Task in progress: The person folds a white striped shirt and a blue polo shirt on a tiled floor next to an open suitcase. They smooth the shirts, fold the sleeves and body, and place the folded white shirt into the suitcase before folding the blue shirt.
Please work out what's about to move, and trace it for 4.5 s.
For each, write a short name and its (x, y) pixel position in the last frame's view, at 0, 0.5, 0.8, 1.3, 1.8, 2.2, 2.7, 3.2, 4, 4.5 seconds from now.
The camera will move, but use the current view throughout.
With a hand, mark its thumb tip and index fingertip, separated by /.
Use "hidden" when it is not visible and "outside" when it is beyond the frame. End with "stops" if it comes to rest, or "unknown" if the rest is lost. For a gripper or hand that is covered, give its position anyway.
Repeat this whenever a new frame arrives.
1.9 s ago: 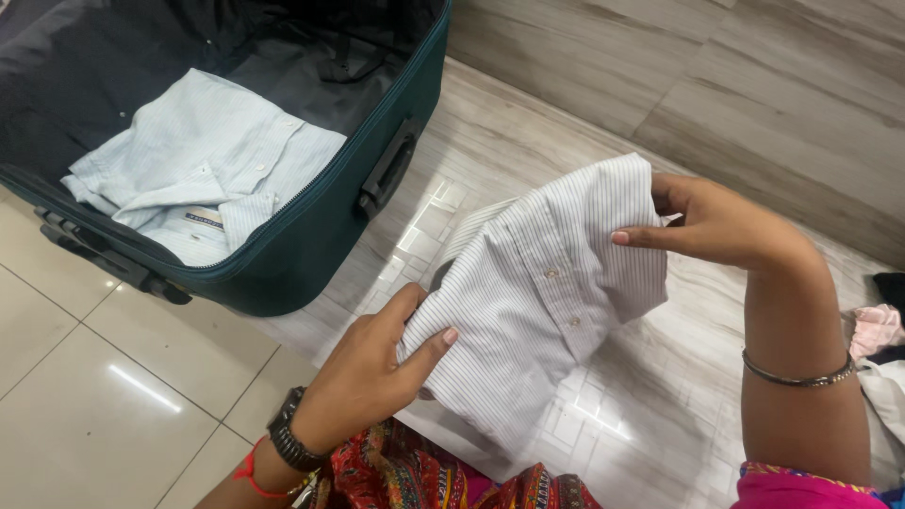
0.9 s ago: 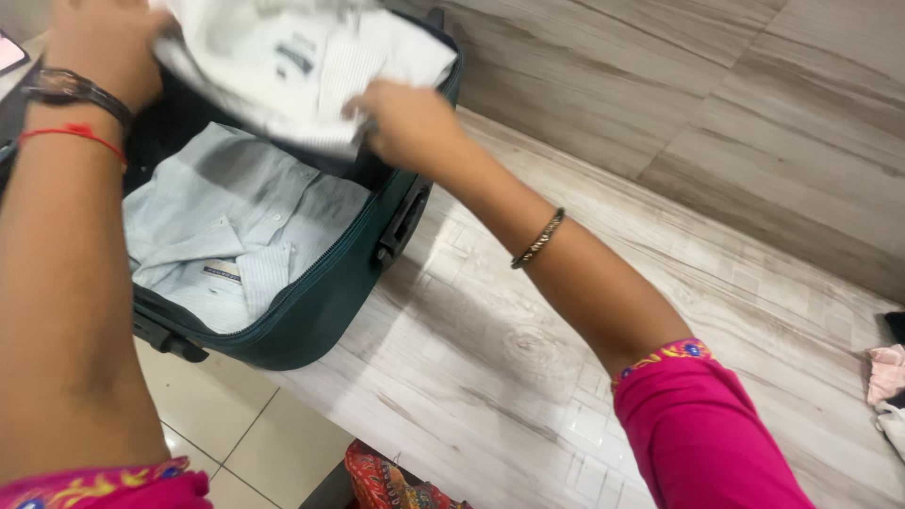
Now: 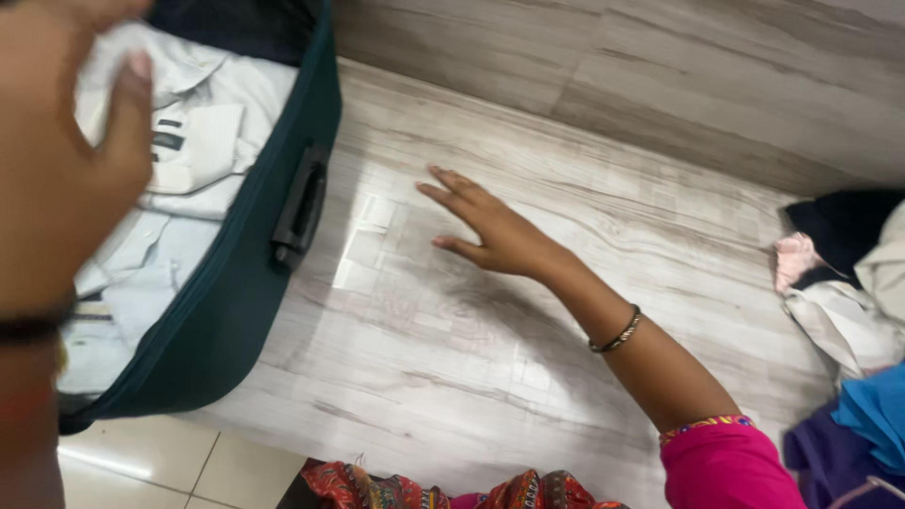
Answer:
blue polo shirt: (874, 413) (874, 413) outside (665, 289) (637, 275) (807, 319) (664, 331) (708, 230) (579, 281) (584, 251)
left hand: (121, 78)/(123, 26) (534, 348)/(547, 330) (617, 314)/(623, 307) (687, 192)/(701, 197) (756, 306)/(726, 271) (638, 214)/(606, 165) (598, 257)/(591, 213) (560, 113)/(558, 124) (529, 228)/(562, 197) (559, 145)/(574, 128)
right hand: (432, 244)/(418, 186) outside outside (897, 261)/(849, 209) (761, 270)/(772, 238) outside (705, 254)/(729, 247) (886, 185)/(881, 191) (626, 268)/(620, 250) (672, 227)/(680, 191)

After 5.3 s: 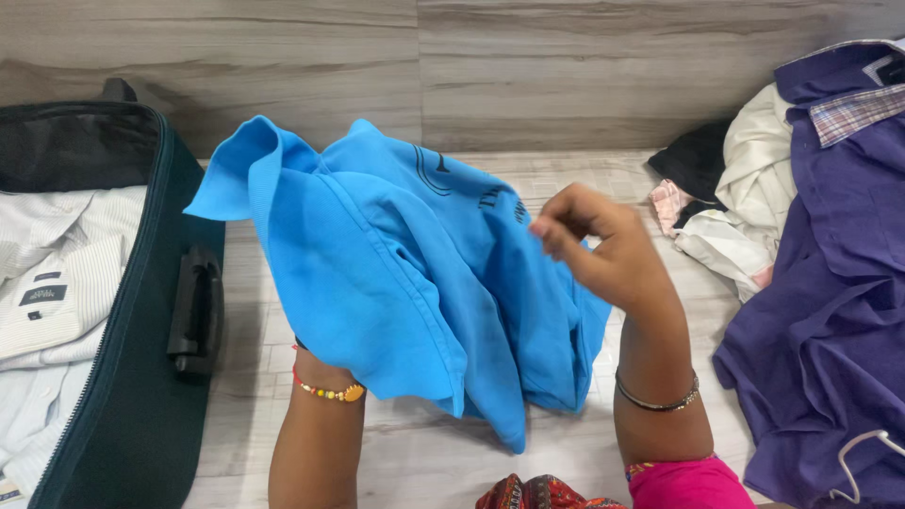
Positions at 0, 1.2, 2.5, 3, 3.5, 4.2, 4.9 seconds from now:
blue polo shirt: (424, 276) (742, 361) (465, 237) (453, 239) (454, 243) (533, 300) (525, 345)
left hand: (369, 220)/(375, 194) (614, 417)/(631, 427) (445, 255)/(444, 247) (472, 258)/(426, 237) (390, 220)/(398, 219) (549, 470)/(586, 438) (401, 227)/(392, 199)
right hand: (527, 227)/(541, 216) (861, 115)/(881, 81) (677, 217)/(679, 220) (597, 304)/(621, 294) (662, 241)/(657, 242) (685, 254)/(693, 231) (494, 254)/(500, 233)

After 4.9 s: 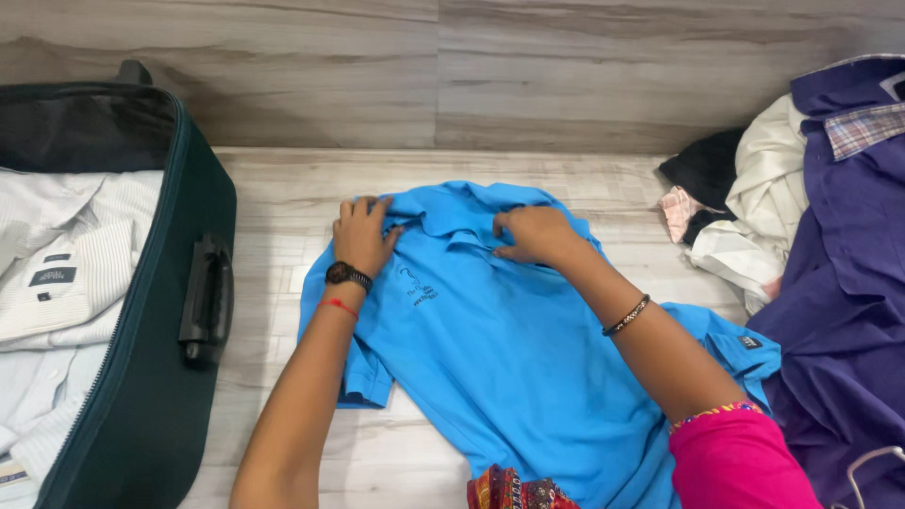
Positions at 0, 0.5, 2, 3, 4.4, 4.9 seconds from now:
blue polo shirt: (523, 346) (506, 325) (493, 345) (501, 356) stops
left hand: (402, 224)/(394, 196) (350, 218)/(354, 216) (307, 231)/(310, 230) (320, 265)/(326, 244) (296, 232)/(290, 228) (365, 265)/(350, 262)
right hand: (495, 254)/(501, 233) (471, 137)/(464, 109) (501, 172)/(498, 163) (495, 189)/(493, 187) (518, 181)/(527, 177) (500, 212)/(508, 201)

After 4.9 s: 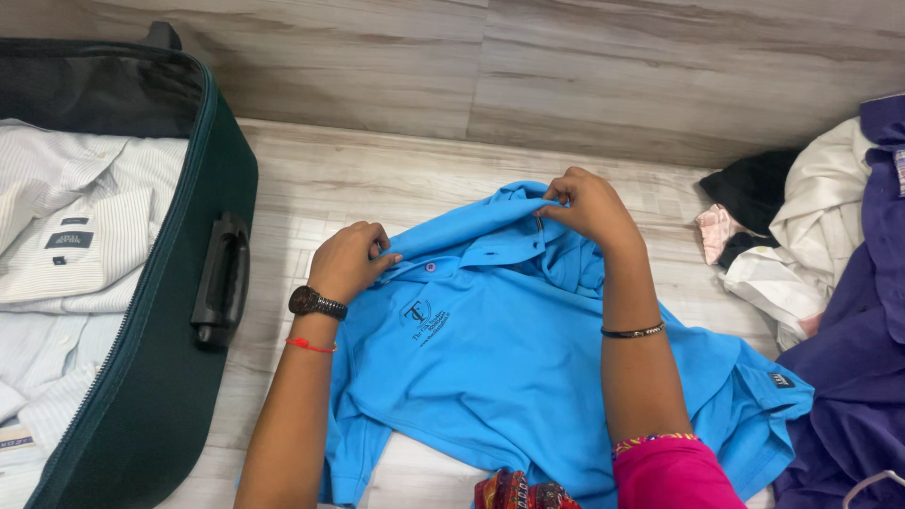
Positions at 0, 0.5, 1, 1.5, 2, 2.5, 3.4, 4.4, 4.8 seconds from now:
blue polo shirt: (523, 353) (507, 346) stops
left hand: (397, 256)/(381, 251) (382, 219)/(347, 186) (390, 226)/(381, 213) (434, 246)/(424, 243) (433, 236)/(425, 242) (433, 236)/(430, 244) (421, 231)/(408, 223) (431, 223)/(424, 223) (426, 217)/(417, 221)
right hand: (539, 214)/(548, 204) (457, 221)/(458, 174) (471, 202)/(485, 227) (451, 224)/(457, 223) (441, 241)/(445, 238) (443, 244)/(449, 243) (451, 213)/(452, 218) (441, 226)/(443, 222) (443, 227)/(435, 220)

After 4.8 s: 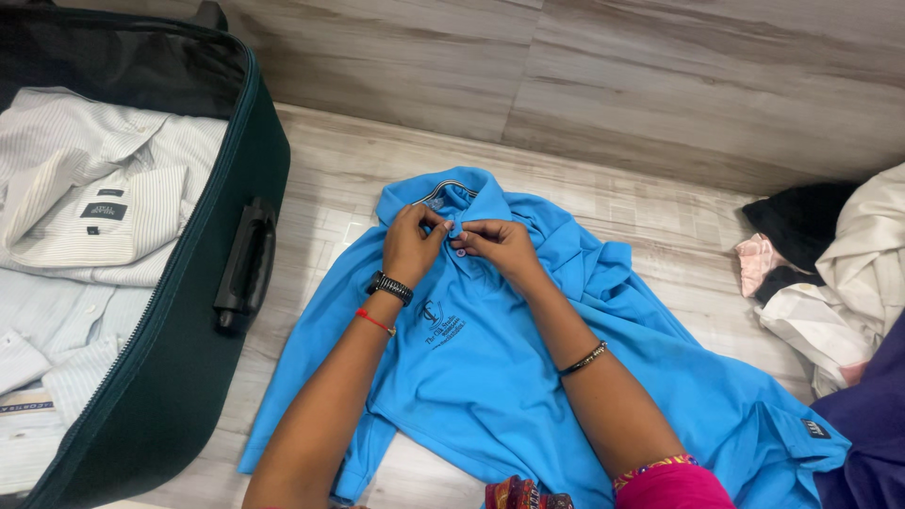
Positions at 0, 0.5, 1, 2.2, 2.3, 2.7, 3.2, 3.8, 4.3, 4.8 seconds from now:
blue polo shirt: (516, 362) (516, 360) (514, 361) (538, 385) (527, 378) (521, 378) (536, 380) (535, 374) (529, 208) (552, 204)
left hand: (449, 223)/(439, 226) (461, 232)/(444, 232) (456, 221)/(448, 224) (444, 179)/(448, 196) (380, 165)/(401, 168) (412, 189)/(405, 190) (344, 169)/(363, 161) (338, 148)/(329, 141) outside (149, 174)/(208, 151)
right hand: (466, 235)/(458, 227) (462, 235)/(466, 234) (472, 223)/(470, 224) (699, 341)/(702, 324) (725, 337)/(741, 318) (704, 354)/(724, 368) (877, 399)/(813, 357) (870, 355)/(845, 337) outside unknown

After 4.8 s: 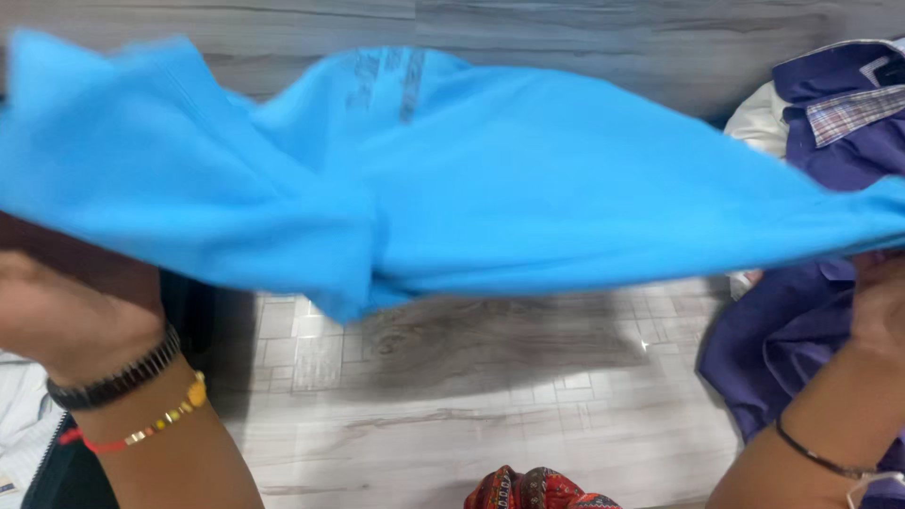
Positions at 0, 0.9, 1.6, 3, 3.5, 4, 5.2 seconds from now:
blue polo shirt: (452, 184) (501, 280) (508, 305) (476, 309) (472, 297) (473, 362) (463, 272)
left hand: (29, 221)/(91, 189) (257, 403)/(255, 402) (297, 394)/(292, 372) (297, 191)/(274, 190) (241, 142)/(235, 141) (269, 296)/(248, 286) (260, 420)/(306, 372)

